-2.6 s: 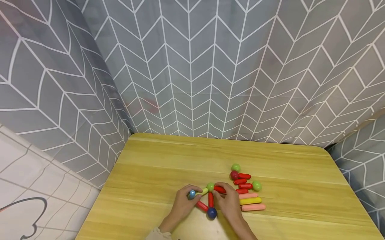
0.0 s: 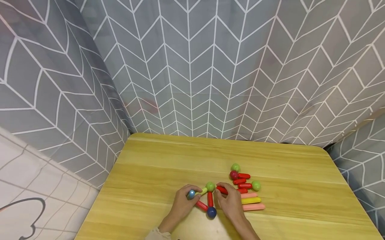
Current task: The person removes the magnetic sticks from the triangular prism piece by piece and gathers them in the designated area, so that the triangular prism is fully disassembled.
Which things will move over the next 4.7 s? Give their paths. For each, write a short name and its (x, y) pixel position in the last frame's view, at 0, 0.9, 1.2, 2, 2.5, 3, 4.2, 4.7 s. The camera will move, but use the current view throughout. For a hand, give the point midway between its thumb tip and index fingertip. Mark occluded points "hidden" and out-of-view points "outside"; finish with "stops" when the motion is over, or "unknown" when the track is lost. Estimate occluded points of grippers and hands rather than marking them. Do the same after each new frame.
short red magnetic stick: (222, 190) (233, 193) (237, 196) (249, 203) (249, 212) stops
light blue magnetic stick: (191, 194) (192, 197) (193, 196) (196, 195) (198, 193) (197, 194) (202, 197) (205, 199)
green magnetic ball: hidden (191, 202) (192, 201) (195, 200) (197, 199) (197, 199) (202, 203) (205, 205)
green magnetic ball: (210, 187) (208, 184) (206, 182) (195, 177) (191, 177) (188, 178) hidden hidden
lime green magnetic stick: (202, 192) (201, 190) (201, 188) (196, 184) (194, 184) (193, 186) (195, 199) (197, 202)
dark blue magnetic ball: (211, 213) (214, 209) (216, 204) (215, 188) (212, 181) (208, 179) (200, 179) (198, 180)
short red magnetic stick: (210, 199) (210, 196) (210, 193) (205, 183) (202, 180) (198, 179) (192, 185) (192, 187)
short red magnetic stick: (202, 206) (203, 205) (205, 202) (205, 193) (205, 189) (203, 188) stops
left hand: (200, 195) (200, 205) (201, 202) (197, 199) (198, 198) (197, 200) (201, 203) (202, 202)
right hand: (215, 189) (227, 191) (231, 194) (246, 201) (248, 211) (251, 211) (251, 212) (254, 211)

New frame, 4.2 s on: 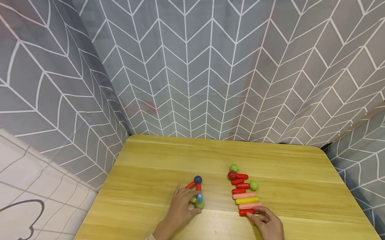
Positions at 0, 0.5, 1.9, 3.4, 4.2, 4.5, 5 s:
light blue magnetic stick: (200, 198) (203, 199) (208, 199) (218, 205) stops
right hand: (249, 212) (251, 211) (204, 201) (209, 206) stops

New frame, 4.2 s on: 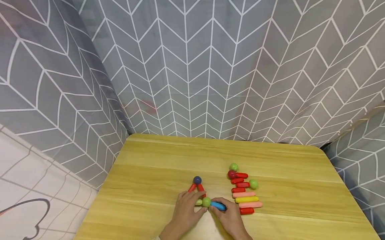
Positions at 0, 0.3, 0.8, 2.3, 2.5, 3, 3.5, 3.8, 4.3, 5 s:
light blue magnetic stick: (218, 206) (218, 206) (218, 205) (248, 217) (248, 219) (246, 215) stops
right hand: (208, 206) (208, 206) (208, 205) (244, 216) (247, 218) (248, 217) (251, 213) (248, 209) (233, 203) (207, 205)

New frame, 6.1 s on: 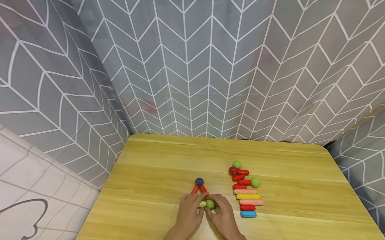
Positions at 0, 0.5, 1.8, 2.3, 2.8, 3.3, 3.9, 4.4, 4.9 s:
green magnetic ball: (210, 204) (211, 203) (259, 176) (256, 176) (255, 177) (254, 177) stops
left hand: (205, 202) (203, 202) (204, 204) (205, 205) (205, 206) (203, 210) (199, 215) stops
right hand: (204, 204) (204, 203) (256, 175) (253, 175) (253, 176) (253, 175) (242, 176) (211, 199) (202, 209)

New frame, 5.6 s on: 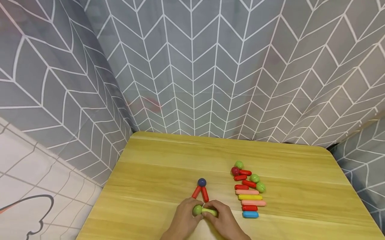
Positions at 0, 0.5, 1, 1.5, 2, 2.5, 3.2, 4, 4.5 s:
green magnetic ball: (197, 210) (197, 210) (197, 210) (197, 210) (197, 210) (197, 210) (198, 210) (207, 216) (215, 215)
lime green magnetic stick: (209, 212) (209, 212) (210, 212) (222, 213) (235, 216) (246, 224) (252, 220) stops
left hand: (203, 213) (202, 212) (202, 212) (202, 213) (203, 213) (203, 212) (203, 213) (213, 218) (219, 215)
right hand: (200, 212) (199, 212) (199, 213) (211, 213) (228, 215) (242, 225) (254, 220) (224, 214) (213, 212)

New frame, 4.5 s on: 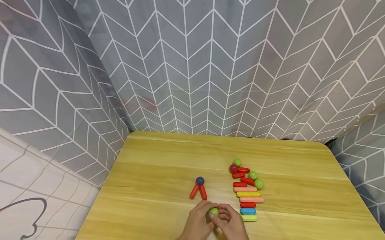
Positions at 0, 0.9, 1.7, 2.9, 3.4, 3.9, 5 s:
green magnetic ball: (213, 213) (264, 174) stops
dark blue magnetic ball: (200, 181) hidden (193, 197) (197, 205) (198, 205) (198, 205) (199, 201)
short red magnetic stick: (194, 191) (194, 195) (202, 204) (208, 201) (209, 202) (210, 204) (213, 203)
left hand: (217, 213) (199, 186) (197, 202) (203, 207) (204, 208) (205, 208) (203, 201)
right hand: (212, 211) (264, 173) (262, 174) (232, 186) (207, 203) (204, 208) (203, 203)

